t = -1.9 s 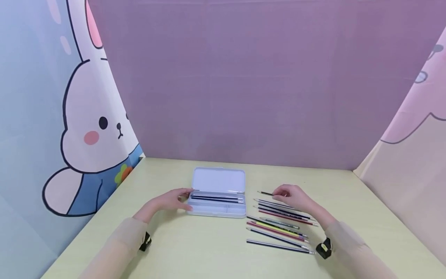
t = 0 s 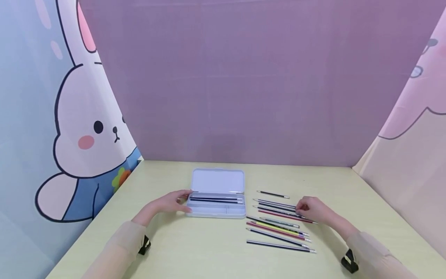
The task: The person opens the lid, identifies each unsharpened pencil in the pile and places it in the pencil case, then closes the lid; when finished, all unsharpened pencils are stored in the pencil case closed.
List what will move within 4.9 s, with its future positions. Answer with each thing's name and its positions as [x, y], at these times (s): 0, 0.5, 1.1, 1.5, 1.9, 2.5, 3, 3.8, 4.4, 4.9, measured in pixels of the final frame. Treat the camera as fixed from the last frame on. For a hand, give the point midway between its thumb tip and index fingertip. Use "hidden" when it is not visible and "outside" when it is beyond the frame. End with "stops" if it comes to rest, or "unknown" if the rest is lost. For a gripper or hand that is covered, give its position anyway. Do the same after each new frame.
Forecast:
dark blue striped unsharpened pencil: [281, 208] [281, 208] [281, 206] [280, 205] [279, 197] [266, 192] [252, 191] [235, 191] [225, 198] [221, 200]
right hand: [295, 213] [297, 214] [296, 210] [295, 207] [294, 202] [282, 197] [269, 195] [250, 194] [239, 198] [235, 199]

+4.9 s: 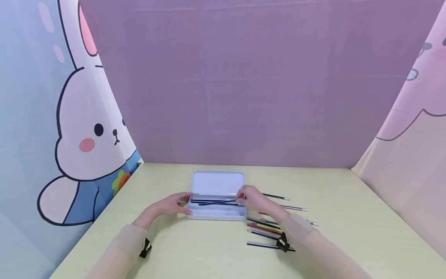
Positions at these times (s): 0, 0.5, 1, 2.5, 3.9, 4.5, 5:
right hand: [235, 201] [230, 203] [228, 203] [236, 196] [266, 198] [281, 207] [289, 215]

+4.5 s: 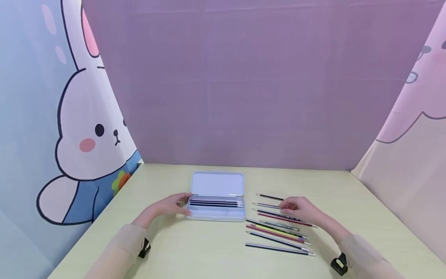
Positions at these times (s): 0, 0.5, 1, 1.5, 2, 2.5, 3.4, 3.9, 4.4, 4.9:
red unsharpened pencil: [286, 220] [286, 220] [286, 220] [285, 219] [285, 219] [285, 220] [284, 217] [280, 213] [271, 208] [258, 204]
right hand: [279, 211] [287, 219] [291, 222] [293, 223] [295, 224] [295, 225] [292, 219] [288, 215] [282, 213] [271, 208]

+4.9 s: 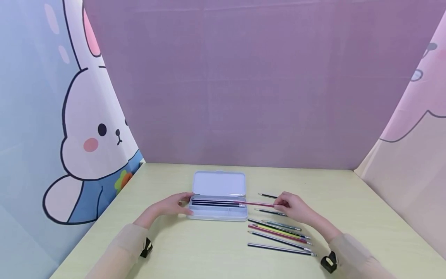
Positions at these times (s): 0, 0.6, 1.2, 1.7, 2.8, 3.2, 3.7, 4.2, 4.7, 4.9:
red unsharpened pencil: [261, 204] [246, 200] [233, 198] [226, 201] [218, 204] stops
right hand: [273, 208] [258, 204] [246, 202] [239, 202] [233, 204] [232, 206] [230, 207] [231, 206] [238, 200] [240, 199]

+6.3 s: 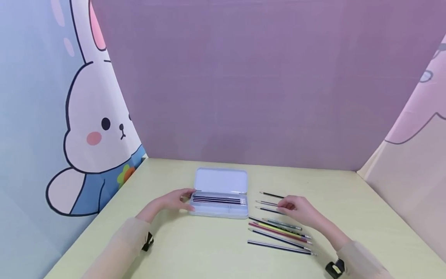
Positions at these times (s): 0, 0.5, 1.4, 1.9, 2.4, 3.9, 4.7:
black unsharpened pencil: [277, 227] [277, 227] [277, 227] [277, 227] [276, 226] [280, 213] [272, 200]
right hand: [276, 210] [283, 220] [288, 231] [288, 232] [290, 233] [294, 218] [287, 207]

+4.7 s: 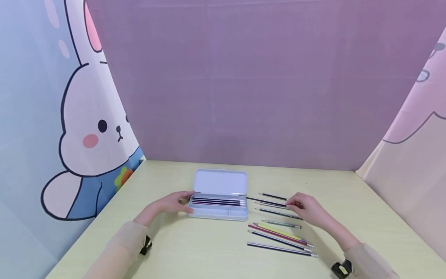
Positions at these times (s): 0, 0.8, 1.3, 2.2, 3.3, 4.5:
black unsharpened pencil: [272, 203] [257, 194] [247, 193] [226, 195] [218, 201] [218, 200]
right hand: [286, 208] [270, 198] [260, 196] [239, 196] [226, 204] [227, 202]

